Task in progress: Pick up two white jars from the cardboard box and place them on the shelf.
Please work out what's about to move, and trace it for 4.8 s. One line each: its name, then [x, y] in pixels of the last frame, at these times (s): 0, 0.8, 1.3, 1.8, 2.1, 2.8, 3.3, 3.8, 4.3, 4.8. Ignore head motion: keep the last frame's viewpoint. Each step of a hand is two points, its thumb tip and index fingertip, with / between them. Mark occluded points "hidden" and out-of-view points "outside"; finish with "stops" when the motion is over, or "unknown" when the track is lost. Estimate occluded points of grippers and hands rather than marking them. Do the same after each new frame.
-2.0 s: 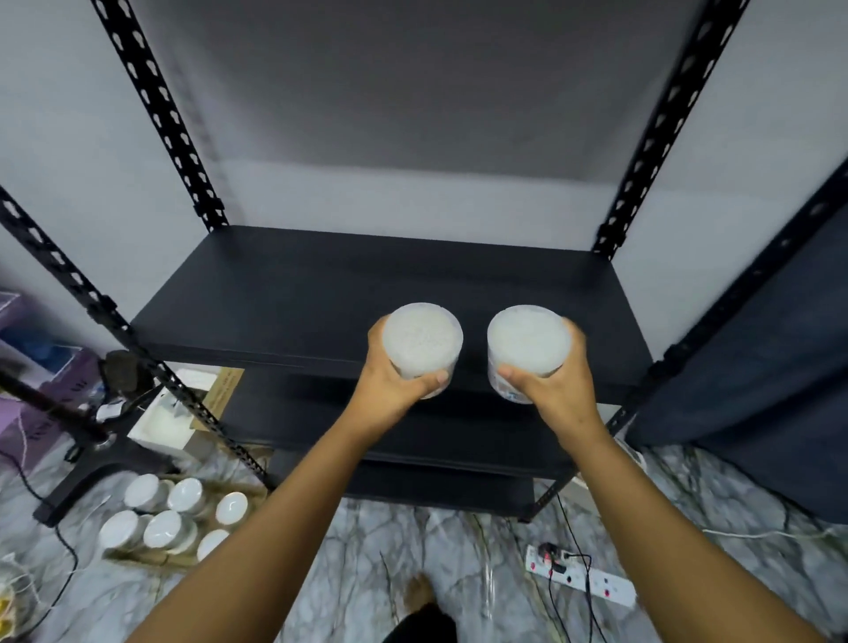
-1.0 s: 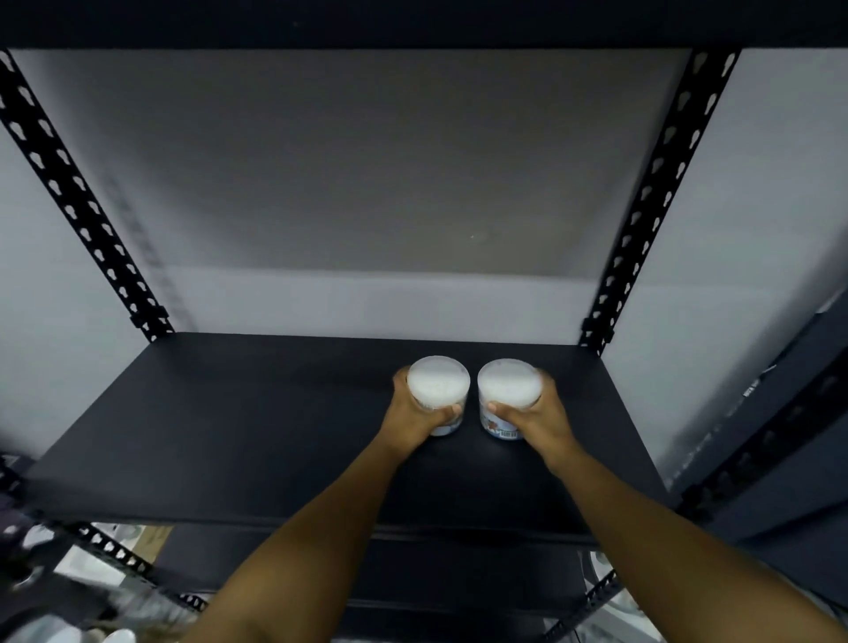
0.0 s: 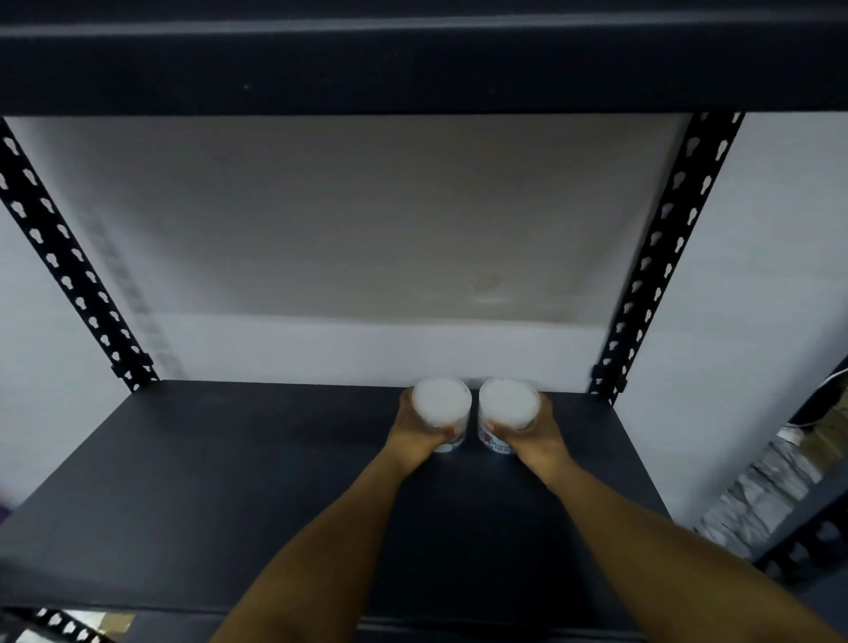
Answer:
left hand: [459, 434]/[423, 390] [460, 418]/[420, 376] [444, 453]/[408, 411] [446, 509]/[418, 461] [411, 600]/[377, 534] outside outside outside outside outside
right hand: [486, 427]/[523, 393] [487, 418]/[524, 381] [496, 457]/[532, 420] [491, 516]/[519, 467] [468, 606]/[499, 535] outside outside outside outside outside

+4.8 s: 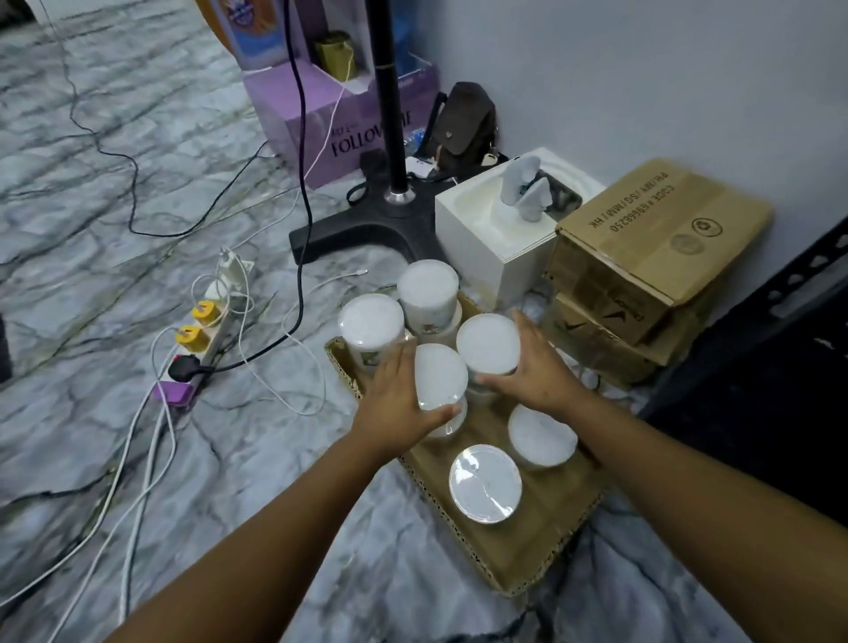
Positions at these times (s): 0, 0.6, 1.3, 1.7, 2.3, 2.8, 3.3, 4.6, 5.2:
white round jar: [436, 378] [434, 381] [428, 361] [418, 346] [285, 14] hidden hidden hidden hidden
white round jar: [488, 347] [501, 360] [512, 350] [509, 339] [629, 63] hidden hidden hidden hidden
left hand: [459, 404]/[414, 335] [459, 417]/[411, 351] [456, 404]/[412, 327] [450, 387]/[398, 309] [400, 136]/outside unknown
right hand: [469, 378]/[506, 310] [480, 389]/[518, 331] [495, 386]/[526, 315] [488, 379]/[519, 306] [548, 128]/outside unknown

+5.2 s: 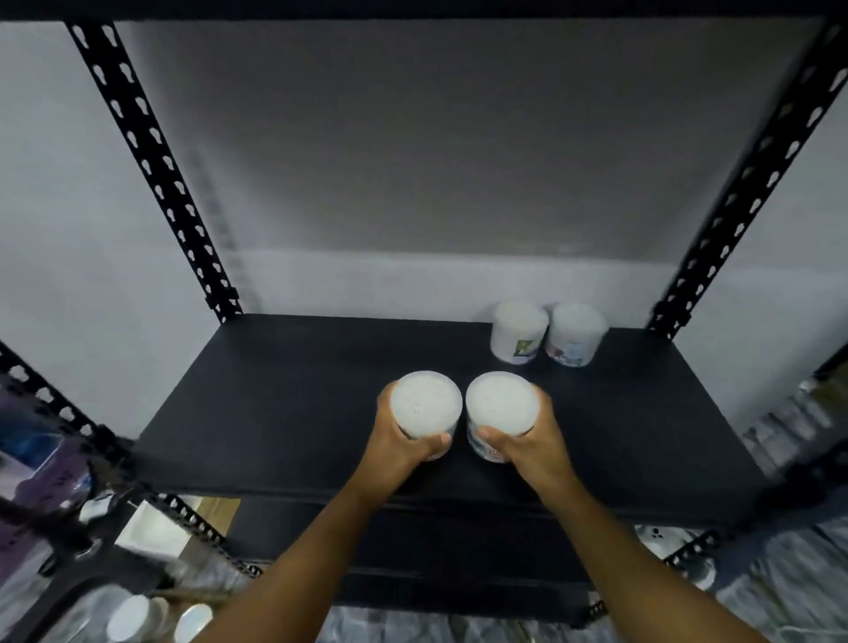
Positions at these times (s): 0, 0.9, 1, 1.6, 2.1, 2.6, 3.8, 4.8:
white round jar: [425, 410] [448, 367] [447, 362] [441, 343] [435, 336] [429, 330] stops
white round jar: [502, 411] [511, 369] [510, 365] [498, 345] [491, 339] [483, 334] stops
left hand: [450, 438]/[411, 380] [467, 389]/[434, 345] [467, 383]/[432, 340] [458, 362]/[427, 324] [456, 354]/[422, 319] [451, 346]/[415, 312] [435, 375]/[409, 340] [381, 554]/[339, 497]
right hand: [476, 433]/[515, 383] [489, 390]/[522, 348] [487, 385]/[519, 345] [473, 361]/[503, 327] [465, 355]/[497, 324] [456, 349]/[484, 316] [473, 382]/[499, 350] [429, 552]/[455, 481]

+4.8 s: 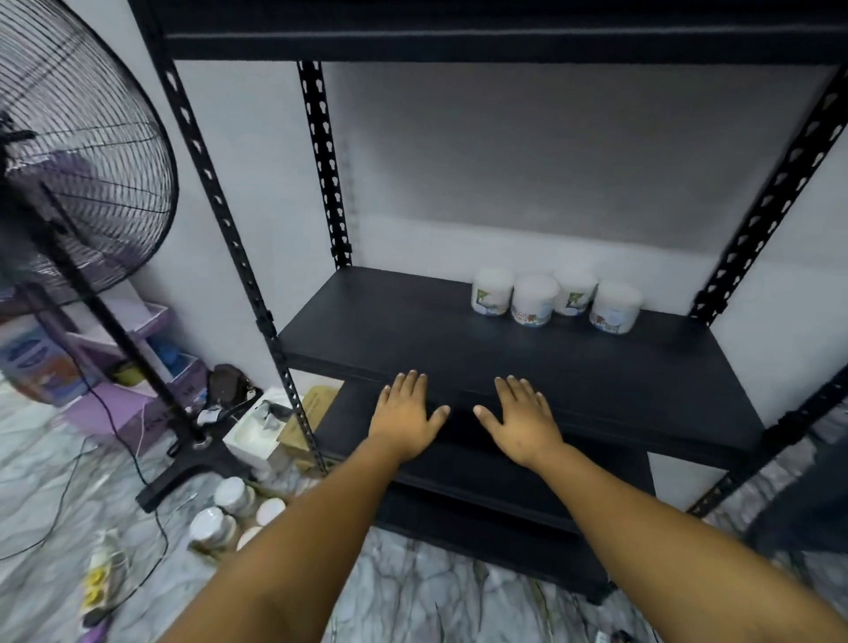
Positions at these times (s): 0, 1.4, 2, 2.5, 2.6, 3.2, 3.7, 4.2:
white round jar: [209, 526] [209, 526] [209, 526] [205, 524] [207, 525] [213, 524] [208, 518] [203, 508]
left hand: [444, 402]/[419, 369] [140, 456]/[120, 443] [197, 505]/[176, 496] [212, 528]/[189, 511] [215, 531]/[189, 514] [221, 530]/[188, 518] [220, 524]/[190, 515] [210, 514]/[184, 499]
right hand: [477, 405]/[500, 374] [182, 439]/[204, 414] [219, 491]/[231, 467] [223, 509]/[236, 473] [222, 510]/[236, 473] [222, 512]/[235, 479] [231, 512]/[238, 482] [224, 502]/[235, 467]

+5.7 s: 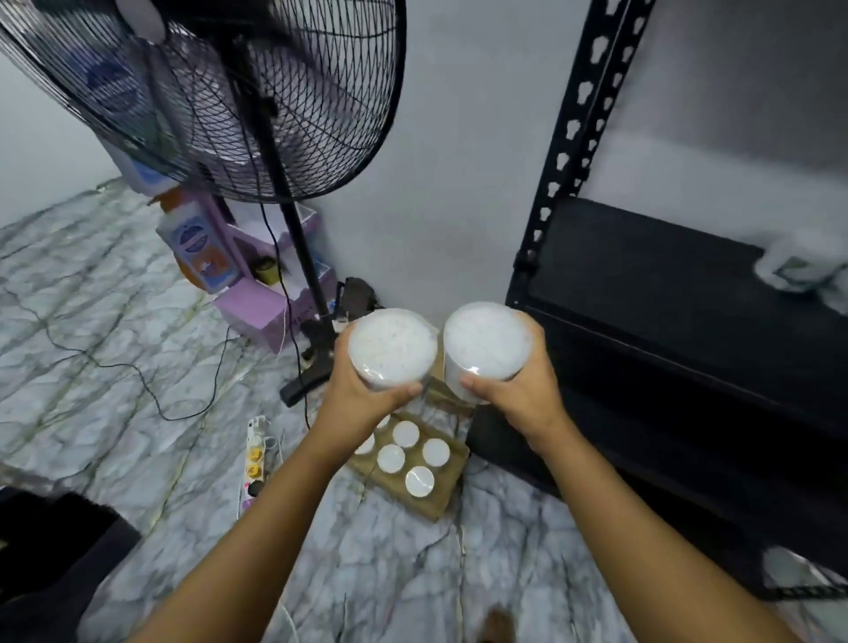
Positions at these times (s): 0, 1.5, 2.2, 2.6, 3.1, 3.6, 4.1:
white round jar: [392, 351] outside outside outside outside outside outside
white round jar: [486, 346] outside outside outside outside outside outside
left hand: [423, 390]/[376, 321] outside outside outside outside outside outside
right hand: [459, 382]/[504, 311] outside outside outside outside outside outside

